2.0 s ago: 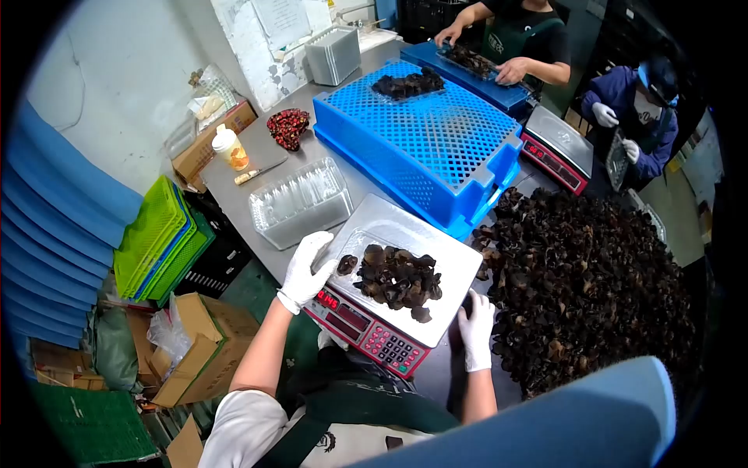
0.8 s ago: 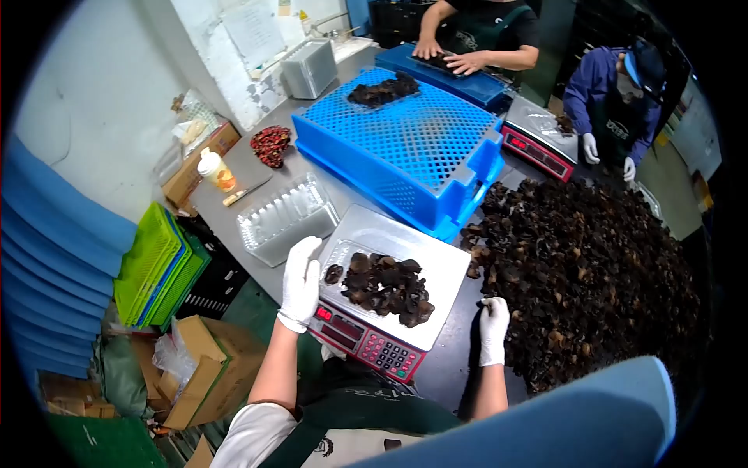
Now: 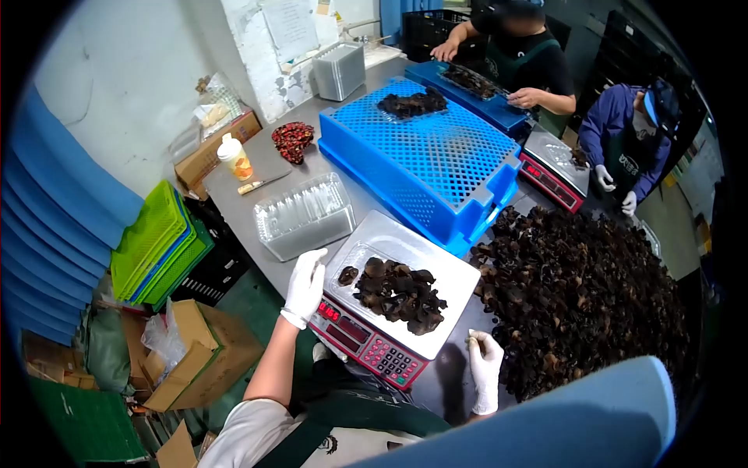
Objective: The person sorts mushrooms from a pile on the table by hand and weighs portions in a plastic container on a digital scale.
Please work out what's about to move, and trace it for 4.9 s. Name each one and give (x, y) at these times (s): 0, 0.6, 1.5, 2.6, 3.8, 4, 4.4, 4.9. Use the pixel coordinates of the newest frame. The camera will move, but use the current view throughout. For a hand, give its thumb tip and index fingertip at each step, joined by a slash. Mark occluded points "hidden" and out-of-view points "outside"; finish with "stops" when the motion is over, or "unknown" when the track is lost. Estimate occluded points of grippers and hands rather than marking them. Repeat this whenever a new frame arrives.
clear plastic tray: (393, 291) (392, 292) (424, 146) (435, 128) stops
clear plastic tray: hidden hidden hidden (321, 191) (399, 275) stops
few dark mushroom pieces: hidden hidden hidden (482, 398) (489, 437) (465, 420) (448, 408) (444, 402)
left hand: (321, 267)/(324, 253) (336, 275)/(336, 265) (380, 168)/(373, 157) (310, 213)/(309, 210) (444, 403)/(450, 403) (460, 409)/(467, 408) (451, 395)/(461, 402) (455, 390)/(458, 398)
right hand: (472, 339)/(469, 333) (436, 341)/(444, 323) (468, 253)/(463, 241) (479, 402)/(484, 392) (487, 441)/(494, 439) (481, 431)/(487, 427) (472, 445)/(477, 438) (483, 402)/(488, 387)

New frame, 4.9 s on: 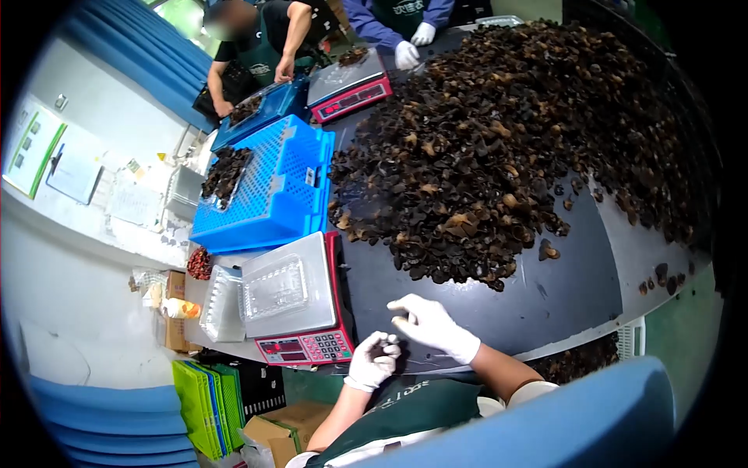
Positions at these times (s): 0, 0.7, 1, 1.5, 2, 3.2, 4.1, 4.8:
handful of dark mushrooms: hidden hidden hidden hidden (451, 279) (431, 309) (420, 333) (405, 315)
few dark mushroom pieces: (383, 346) (267, 295) stops
left hand: (377, 331)/(383, 336) (366, 325)/(362, 301) (464, 358)/(475, 328) (414, 312)/(422, 307) (430, 298)/(432, 283) (408, 333)/(394, 303) (391, 346)/(381, 316) (403, 336)/(382, 288)
right hand: (397, 324)/(393, 308) (521, 392)/(523, 387) (498, 334)/(500, 326) (470, 261)/(477, 235) (466, 295)/(470, 275) (474, 336)/(481, 313) (445, 355)/(445, 326) (422, 328)/(412, 288)

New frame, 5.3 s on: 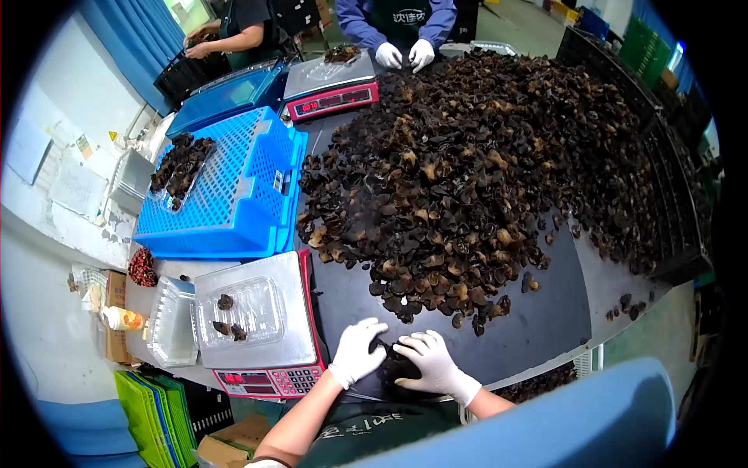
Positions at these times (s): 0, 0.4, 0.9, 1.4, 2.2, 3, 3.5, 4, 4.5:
handful of dark mushrooms: (395, 360) (385, 346) (396, 353) (395, 360) (228, 311) (261, 310) (260, 310) (246, 314) (246, 314)
small bunch of dark mushrooms: hidden hidden hidden hidden hidden (382, 268) (393, 317) (394, 322) (353, 320)
left hand: (382, 348)/(384, 327) (374, 329)/(375, 321) (372, 341)/(382, 323) (391, 358)/(389, 339) (211, 307)/(209, 299) (253, 342)/(226, 292) (268, 334)/(244, 296) (385, 317)/(387, 287) (327, 329)/(327, 315)
right hand: (400, 379)/(397, 346) (395, 371)/(392, 353) (409, 362)/(404, 339) (389, 387)/(394, 341) (216, 327)/(200, 295) (384, 278)/(384, 251) (407, 349)/(403, 338) (401, 367)/(395, 351) (386, 322)/(384, 316)

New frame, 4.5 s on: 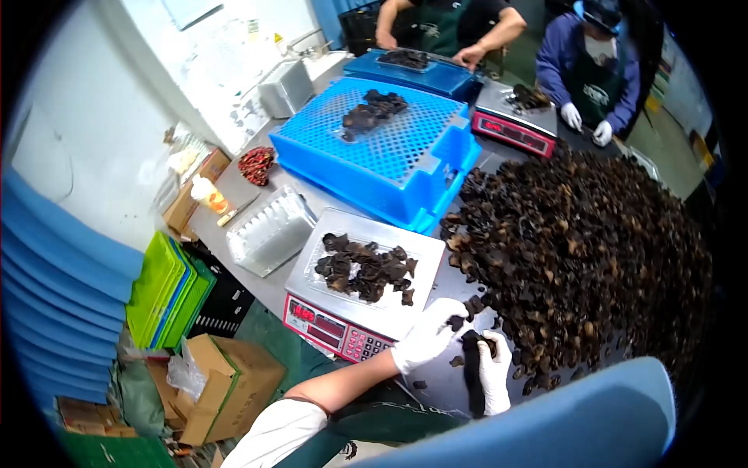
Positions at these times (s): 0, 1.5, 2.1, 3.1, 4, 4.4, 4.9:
clear plastic tray: (365, 268) (365, 268) (365, 268) (367, 273) (390, 140) (396, 123) (396, 123)
small bunch of dark mushrooms: (466, 328) (370, 274) hidden hidden hidden hidden hidden
left hand: (453, 324)/(463, 313) (359, 292)/(360, 253) (358, 300)/(356, 255) (311, 267)/(311, 256) (355, 163)/(350, 159) (316, 189)/(317, 185) (268, 234)/(268, 233)
right hand: (480, 343)/(482, 337) (376, 300)/(380, 258) (469, 302)/(467, 287) (418, 304)/(428, 282) (447, 206)/(441, 199) (502, 303)/(499, 292) (550, 369)/(552, 358)

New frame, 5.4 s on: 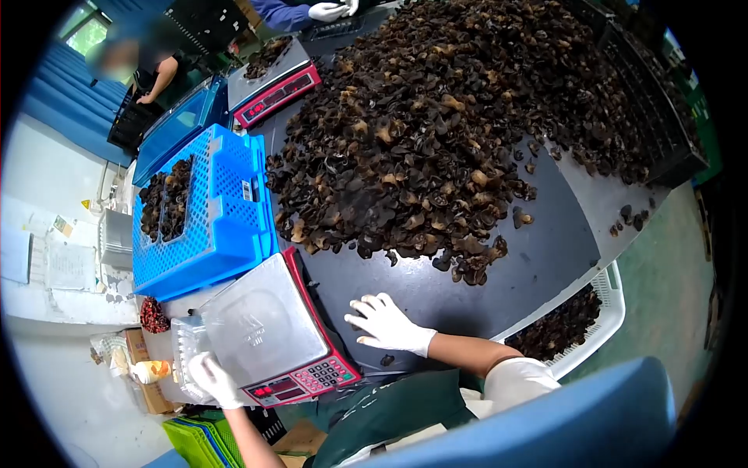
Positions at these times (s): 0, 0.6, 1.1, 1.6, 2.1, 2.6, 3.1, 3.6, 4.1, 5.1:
clear plastic tray: (228, 333) (256, 341) (261, 339) (267, 332) stops
few dark mushroom pieces: (365, 319) (267, 343) (266, 331) stops
handful of dark mushrooms: hidden hidden hidden hidden (430, 277) (422, 303) (427, 313) (418, 317) (426, 316) (428, 316)
left hand: (205, 360)/(207, 358) (292, 364)/(289, 359) (290, 365)/(288, 359) (290, 369)/(278, 361) (369, 319)/(366, 301) (415, 309)/(419, 296) (386, 285)/(380, 269) (373, 331)/(354, 307) (381, 306)/(385, 291) (385, 306)/(387, 295)
right hand: (362, 340)/(349, 317) (267, 355)/(260, 340) (378, 357)/(372, 351) (398, 285)/(395, 266) (421, 338)/(414, 315) (434, 327)/(427, 301) (462, 301)/(461, 283) (449, 283)/(443, 271) (468, 287)/(461, 285) (468, 281)/(466, 275)

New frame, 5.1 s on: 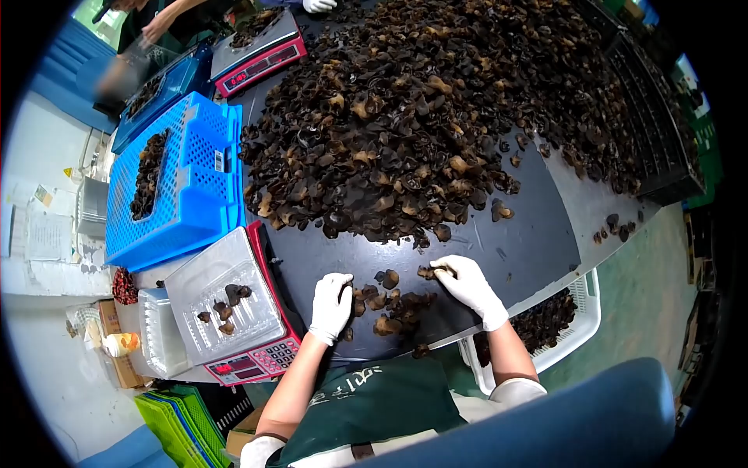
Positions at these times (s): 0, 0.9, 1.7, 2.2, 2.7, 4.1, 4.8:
handful of dark mushrooms: (392, 304) (391, 307) (385, 307) (385, 307) (382, 306) (224, 330) (222, 320)
left hand: (348, 289)/(350, 279) (345, 292)/(350, 280) (337, 287)/(343, 276) (337, 285)/(341, 275) (339, 286)/(343, 276) (229, 316)/(223, 316) (233, 331)/(208, 309)
right hand: (437, 272)/(435, 265) (429, 309)/(429, 292) (473, 338)/(466, 339) (412, 332)/(415, 323) (417, 329)/(411, 319) (354, 336)/(339, 327) (219, 322)/(206, 311)

